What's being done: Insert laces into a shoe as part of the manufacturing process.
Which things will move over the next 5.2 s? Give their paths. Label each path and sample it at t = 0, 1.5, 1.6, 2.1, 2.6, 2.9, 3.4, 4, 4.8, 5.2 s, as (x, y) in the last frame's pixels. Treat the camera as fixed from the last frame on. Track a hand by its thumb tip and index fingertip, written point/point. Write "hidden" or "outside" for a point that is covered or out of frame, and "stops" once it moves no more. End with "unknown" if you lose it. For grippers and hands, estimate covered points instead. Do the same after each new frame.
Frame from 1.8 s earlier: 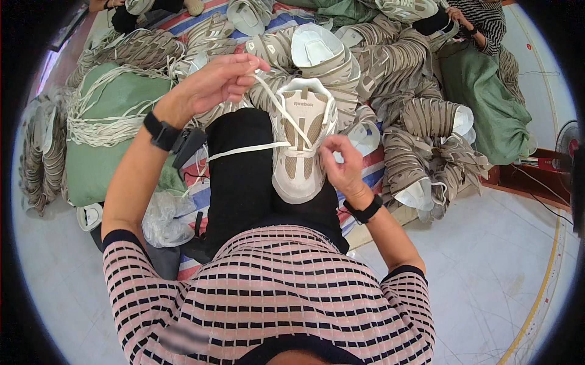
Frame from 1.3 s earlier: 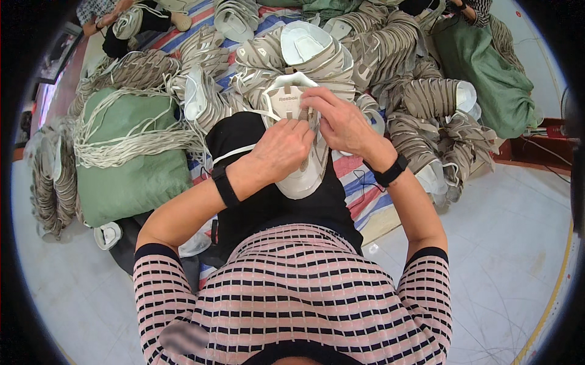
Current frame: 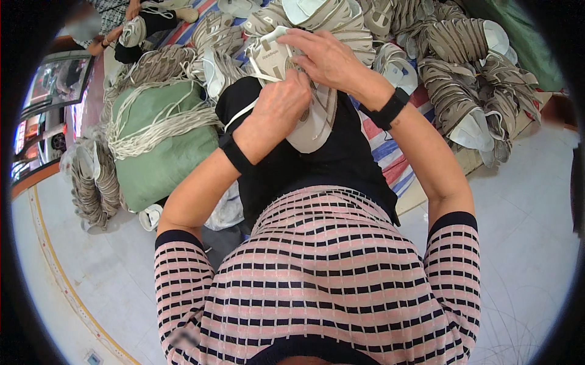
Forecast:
beige and white sneaker upper: (297, 91) (308, 97) (307, 96) (312, 97) (319, 96) (326, 88) (337, 86) stops
flat off-white shoelace: (272, 79) (302, 93) (301, 93) (303, 96) (298, 97) (284, 95) (209, 113) (303, 97) stops
left hand: (296, 95)/(295, 86) (300, 94)/(297, 92) (299, 95)/(297, 92) (293, 90)/(291, 77) (272, 72)/(267, 72) (261, 102)/(261, 111) (110, 175)/(101, 164) (143, 229)/(139, 224) (283, 101)/(282, 102) (285, 100)/(283, 98)
right hand: (300, 58)/(282, 41) (314, 96)/(309, 91) (312, 95)/(309, 90) (321, 93)/(329, 94) (326, 103)/(326, 102) (286, 114)/(280, 99) unknown

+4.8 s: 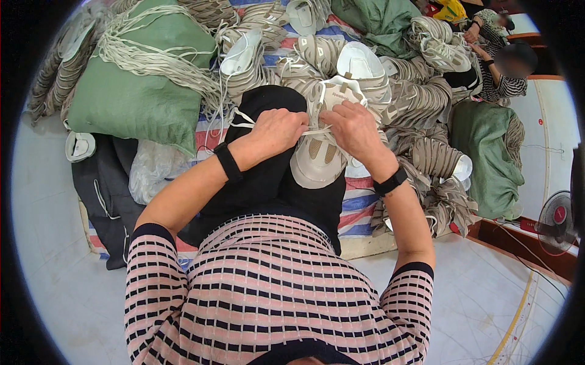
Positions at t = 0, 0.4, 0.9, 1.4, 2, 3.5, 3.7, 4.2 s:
beige and white sneaker upper: (327, 135) (325, 135) (319, 138) (313, 139) (312, 137) (311, 138) (311, 135) (306, 131)
flat off-white shoelace: (318, 132) (317, 134) (311, 137) (311, 137) (318, 136) (334, 137) (326, 134) (314, 133)
left hand: (304, 127)/(299, 127) (303, 127)/(302, 124) (303, 125)/(293, 122) (302, 130)/(310, 111) (315, 123)/(315, 111) (329, 125)/(333, 117) (320, 93)/(318, 95) (145, 107)/(145, 118)
right hand: (334, 124)/(325, 117) (328, 128)/(319, 120) (320, 127)/(313, 123) (320, 129)/(317, 125) (409, 110)/(409, 107) (389, 128)/(385, 123) (357, 141)/(351, 130) (347, 145)/(349, 141)

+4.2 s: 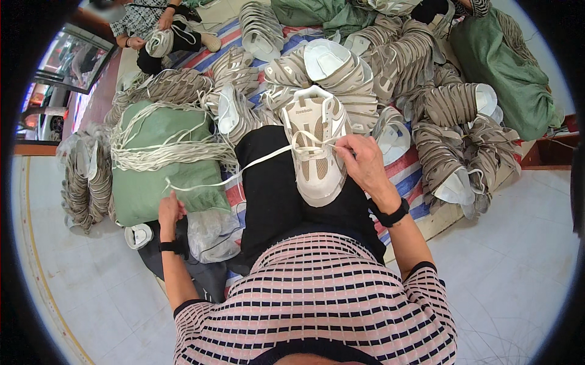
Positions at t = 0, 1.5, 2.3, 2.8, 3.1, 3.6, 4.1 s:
beige and white sneaker upper: (316, 146) (312, 149) (315, 150) (329, 151) stops
flat off-white shoelace: (314, 149) (316, 156) (315, 150) (330, 152) (317, 149) (323, 150) (318, 147)
left hand: (174, 190)/(178, 198) (316, 147)/(320, 141) (84, 118)/(81, 116) (129, 128)/(125, 120) (288, 154)/(289, 132) (314, 146)/(314, 135) (291, 125)/(279, 136)

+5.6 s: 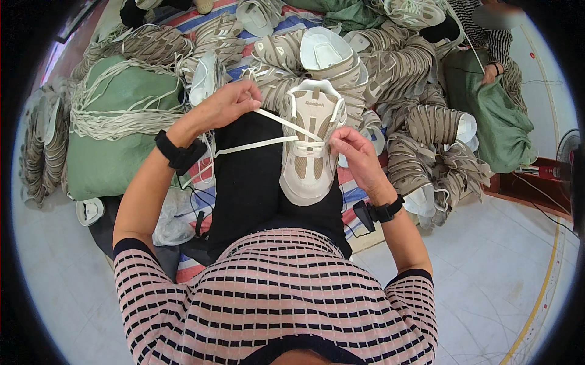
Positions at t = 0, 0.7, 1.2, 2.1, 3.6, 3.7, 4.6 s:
beige and white sneaker upper: (311, 143) (316, 140) (316, 140) (310, 137) (302, 140) (305, 141) (298, 142)
flat off-white shoelace: (310, 143) (309, 147) (309, 145) (297, 137) (299, 138) (302, 139) (312, 136)
left hand: (258, 104)/(255, 103) (80, 160)/(81, 147) (87, 201)/(86, 195) (274, 132)/(274, 130) (273, 118)/(272, 113) (274, 116)/(273, 111) (307, 139)/(304, 129)
right hand: (334, 144)/(330, 139) (479, 128)/(475, 127) (495, 192)/(493, 188) (311, 122)/(307, 118) (484, 112)/(478, 97) (492, 121)/(487, 107) (335, 126)/(327, 131)

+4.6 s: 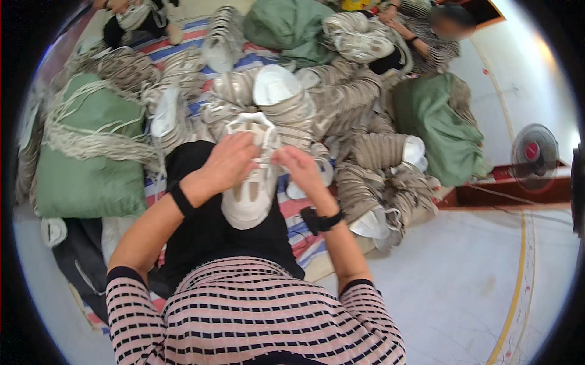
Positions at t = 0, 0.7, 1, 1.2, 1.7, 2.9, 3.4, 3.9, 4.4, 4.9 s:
beige and white sneaker upper: (250, 172) (254, 170) (256, 171) (249, 168) (254, 173) (254, 172) (260, 171) (264, 169) (256, 171) (256, 171)
flat off-white shoelace: (260, 163) (252, 169) (263, 166) (259, 164) (268, 177) (262, 170) (262, 172) (261, 166) (256, 168) (273, 166)
left hand: (255, 166)/(252, 156) (167, 170)/(157, 171) (260, 159)/(262, 153) (258, 158)/(261, 151) (264, 166)/(269, 162) (61, 89)/(64, 88) (73, 66)/(76, 65) (48, 85)/(48, 82) (64, 123)/(66, 116) (124, 139)/(126, 134)
right hand: (281, 153)/(275, 158) (277, 168)/(274, 180) (277, 170)/(274, 182) (274, 163)/(270, 174) (280, 162)/(292, 138) (271, 167)/(271, 161) (281, 165)/(280, 162) (276, 170)/(275, 167) (281, 172)/(271, 166) (409, 191)/(408, 188)

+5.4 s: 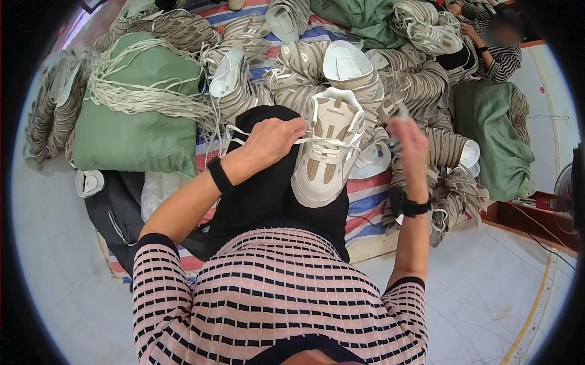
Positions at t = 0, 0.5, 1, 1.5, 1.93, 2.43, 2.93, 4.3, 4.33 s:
flat off-white shoelace: (326, 146) (315, 135) (321, 145) (317, 140) (323, 144) (322, 140) (320, 140) (311, 147) (305, 146)
left hand: (300, 133)/(298, 130) (303, 131)/(299, 131) (300, 142)/(296, 132) (303, 135)/(304, 127) (331, 133)/(336, 124) (232, 69)/(230, 70) (270, 107)/(268, 102) (186, 8)/(182, 6) (161, 2)/(156, 3)
right hand: (401, 126)/(393, 124) (324, 133)/(318, 128) (326, 130)/(326, 128) (483, 152)/(480, 141) (465, 155)/(457, 156) (350, 138)/(345, 142) (351, 139)/(342, 144) (348, 142)/(352, 121) (347, 142)/(351, 120)

